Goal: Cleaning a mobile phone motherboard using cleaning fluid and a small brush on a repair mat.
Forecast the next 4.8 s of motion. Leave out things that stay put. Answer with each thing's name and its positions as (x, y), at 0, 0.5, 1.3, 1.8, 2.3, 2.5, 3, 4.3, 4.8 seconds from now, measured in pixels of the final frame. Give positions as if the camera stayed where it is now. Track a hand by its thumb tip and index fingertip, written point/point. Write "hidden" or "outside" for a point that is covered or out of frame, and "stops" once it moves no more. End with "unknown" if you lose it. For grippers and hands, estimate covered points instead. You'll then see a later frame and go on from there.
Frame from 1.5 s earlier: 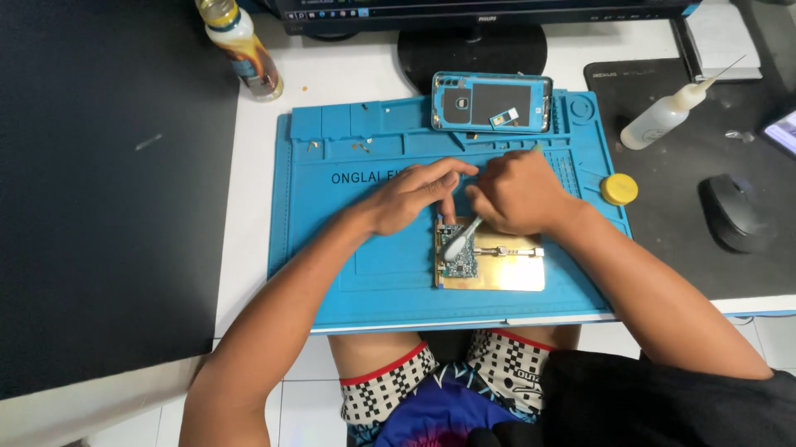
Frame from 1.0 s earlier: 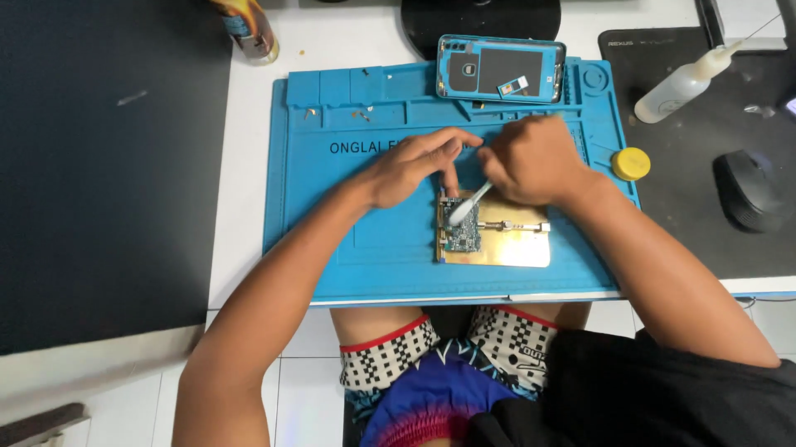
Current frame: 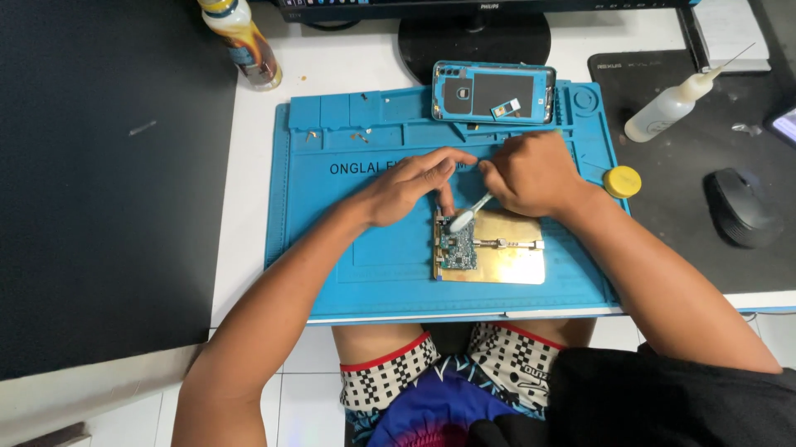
white and pale green toothbrush: (474, 210) (467, 224) (470, 223) (470, 218) (471, 220) (476, 211) (473, 210) (479, 200) (468, 224)
right hand: (482, 166)/(512, 185) (473, 177)/(504, 195) (473, 172)/(510, 196) (472, 171)/(510, 192) (470, 175)/(506, 195) (477, 170)/(511, 188) (477, 169)/(512, 186) (484, 163)/(519, 178) (467, 177)/(501, 196)

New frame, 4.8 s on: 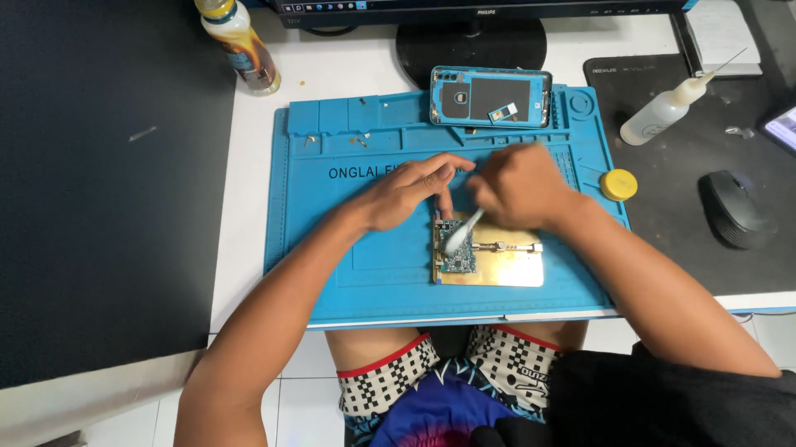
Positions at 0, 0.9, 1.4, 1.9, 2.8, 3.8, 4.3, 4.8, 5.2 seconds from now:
white and pale green toothbrush: (466, 227) (461, 246) (461, 225) (472, 206) (469, 226) stops
right hand: (466, 180)/(499, 199) (453, 205)/(486, 215) (465, 179)/(497, 197) (479, 169)/(510, 178) (472, 183)/(507, 199) stops

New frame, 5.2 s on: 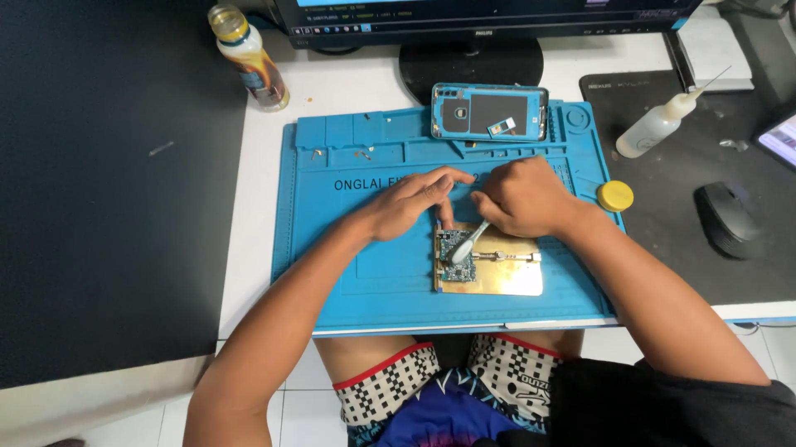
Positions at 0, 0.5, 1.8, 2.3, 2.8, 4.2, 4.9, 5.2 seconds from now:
white and pale green toothbrush: (473, 237) (470, 237) (468, 240) (467, 250) (480, 215) (455, 254) (468, 220) (469, 219)
right hand: (474, 194)/(508, 209) (470, 194)/(502, 211) (467, 200)/(501, 213) (460, 210)/(496, 219) (486, 178)/(521, 191) (453, 213)/(489, 226) (476, 184)/(510, 199) (477, 182)/(508, 195)

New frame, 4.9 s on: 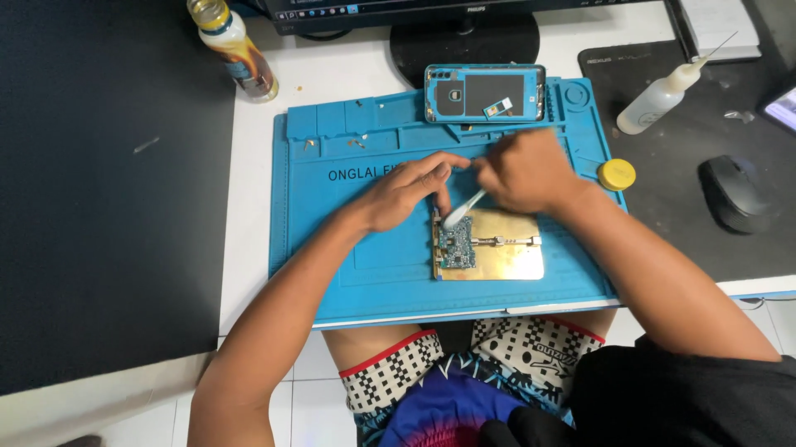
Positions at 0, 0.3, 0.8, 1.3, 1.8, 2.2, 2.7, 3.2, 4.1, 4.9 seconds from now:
white and pale green toothbrush: (468, 205) (468, 204) (469, 204) (466, 219) (467, 212) (467, 215) (461, 232) (465, 221) (478, 199) (473, 205)
left hand: (446, 164)/(471, 166) (447, 164)/(472, 164) (446, 165)/(471, 164) (445, 165)/(472, 165) (446, 163)/(473, 166) (446, 165)/(473, 166) (446, 165)/(473, 166) (444, 162)/(472, 164) (448, 166)/(475, 157) (463, 145)/(475, 151)
right hand: (474, 167)/(509, 181) (475, 165)/(507, 177) (476, 162)/(508, 180) (470, 177)/(506, 190) (473, 170)/(509, 186) (471, 174)/(505, 188) (456, 192)/(491, 204) (462, 177)/(498, 194) (484, 161)/(518, 175) (472, 165)/(503, 175)

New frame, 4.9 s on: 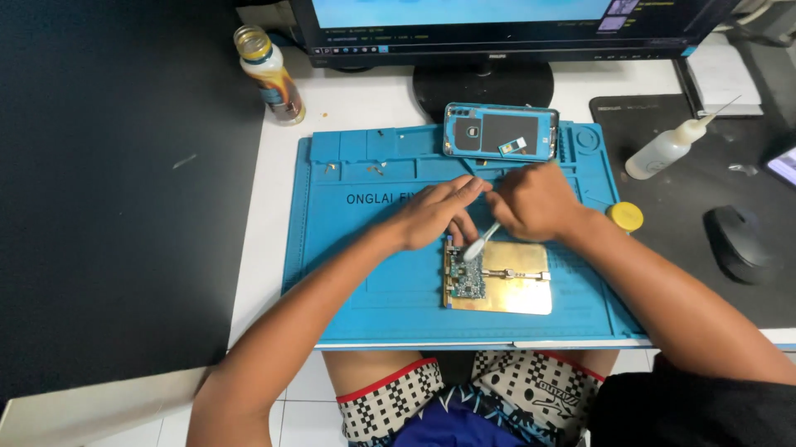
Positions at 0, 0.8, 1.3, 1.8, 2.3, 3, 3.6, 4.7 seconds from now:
white and pale green toothbrush: (485, 237) (486, 245) (479, 262) (490, 241) (491, 239) (496, 237) (500, 242) (487, 267)
right hand: (487, 199)/(516, 211) (490, 206)/(523, 220) (473, 221)/(507, 235) (490, 201)/(523, 217) (490, 202)/(525, 217) (497, 197)/(529, 215) (498, 205)/(531, 217) (481, 225)/(513, 236)

